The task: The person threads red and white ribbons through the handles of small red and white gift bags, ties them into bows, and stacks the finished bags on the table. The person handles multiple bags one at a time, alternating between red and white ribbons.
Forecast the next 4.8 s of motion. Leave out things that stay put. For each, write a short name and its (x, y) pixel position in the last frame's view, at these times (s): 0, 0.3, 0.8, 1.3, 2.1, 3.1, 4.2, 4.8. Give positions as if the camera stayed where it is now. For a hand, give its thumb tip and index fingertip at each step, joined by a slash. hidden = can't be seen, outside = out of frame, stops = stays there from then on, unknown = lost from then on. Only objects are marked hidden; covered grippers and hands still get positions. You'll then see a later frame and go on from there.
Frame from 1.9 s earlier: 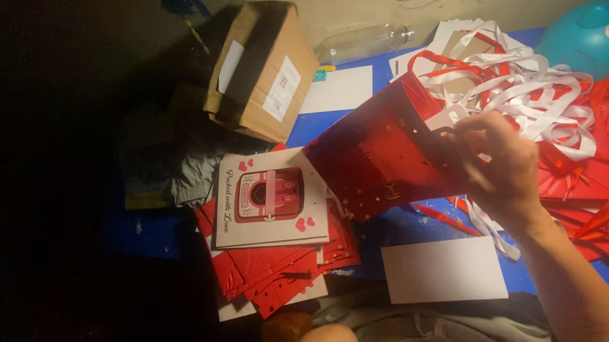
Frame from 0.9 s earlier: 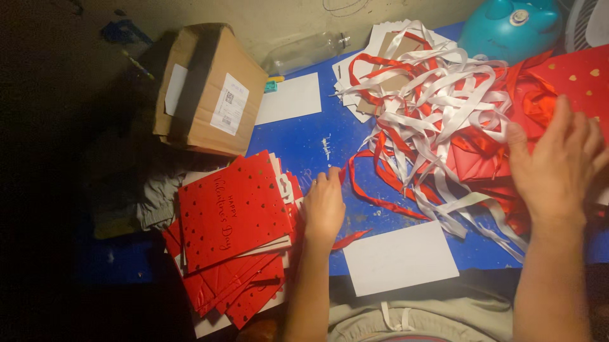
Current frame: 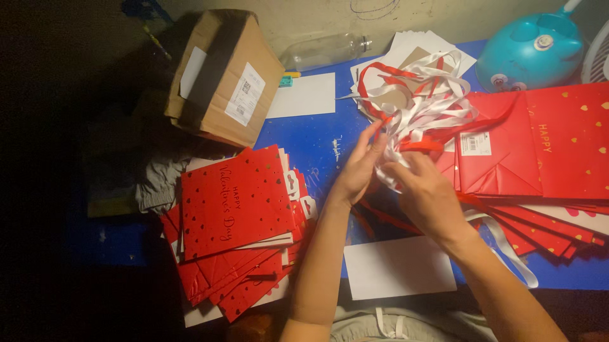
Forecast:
bunch of red and white ribbons: (423, 119) (443, 90) (429, 83) stops
stack of flat red and white gift bags: (542, 209) (542, 209) (542, 209) (542, 209) (552, 175) (565, 189) (449, 186) (366, 205)
red gift bag with gold hearts and barcode: (538, 143) (538, 143) (538, 143) (538, 143) (544, 142) (550, 149) (458, 159) (345, 166)
red ribbon handle: hidden hidden hidden outside outside outside (554, 138) (389, 138)
left hand: (385, 135)/(384, 119) (415, 86)/(430, 62) (427, 104)/(415, 76) (436, 191)/(419, 130) (544, 242)/(568, 161) (520, 244)/(564, 169) (504, 252)/(533, 194) (408, 181)/(397, 148)
right hand: (404, 182)/(389, 164) (452, 110)/(453, 99) (442, 124)/(446, 84) (433, 161)/(453, 144) (567, 189)/outside outside/(608, 193) (530, 203)/(534, 173) (445, 149)/(440, 133)

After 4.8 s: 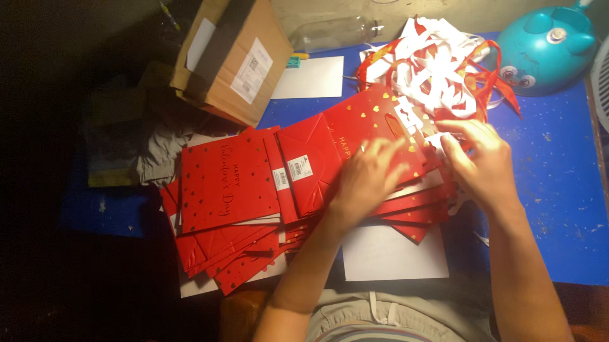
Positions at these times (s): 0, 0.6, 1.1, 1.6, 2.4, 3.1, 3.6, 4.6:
stack of flat red and white gift bags: (366, 185) (359, 197) stops
red gift bag with gold hearts and barcode: (347, 147) (346, 150) (346, 149) (346, 150) (345, 150) (353, 155) (364, 167) (352, 161)
red ribbon handle: (393, 125) hidden hidden hidden (382, 156) (393, 157) (393, 144) (388, 159)
left hand: (408, 170)/(400, 136) (411, 161)/(385, 107) (374, 145)/(375, 113) (382, 142)/(383, 121) (383, 155)/(394, 138) (390, 147)/(386, 146) (376, 142)/(373, 144) (391, 141)/(382, 138)
right hand: (447, 139)/(444, 124) (471, 134)/(467, 125) (403, 127)/(397, 120) (388, 171)/(393, 158) (400, 144)/(396, 124) (415, 132)/(414, 134) (435, 148)/(429, 153) (417, 146)/(411, 140)

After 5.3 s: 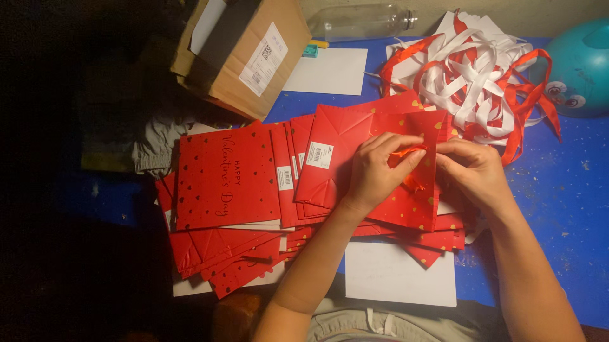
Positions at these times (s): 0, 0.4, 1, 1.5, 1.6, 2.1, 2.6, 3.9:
red ribbon handle: (405, 168) (400, 170) (399, 171) (404, 177) (403, 179) (404, 187) stops
left hand: (419, 154)/(412, 142) (401, 151)/(397, 135) (398, 145)/(394, 132) (409, 149)/(406, 145) (402, 146)/(398, 142) (416, 144)/(410, 140) (420, 149)/(418, 140) (416, 153)/(414, 148)

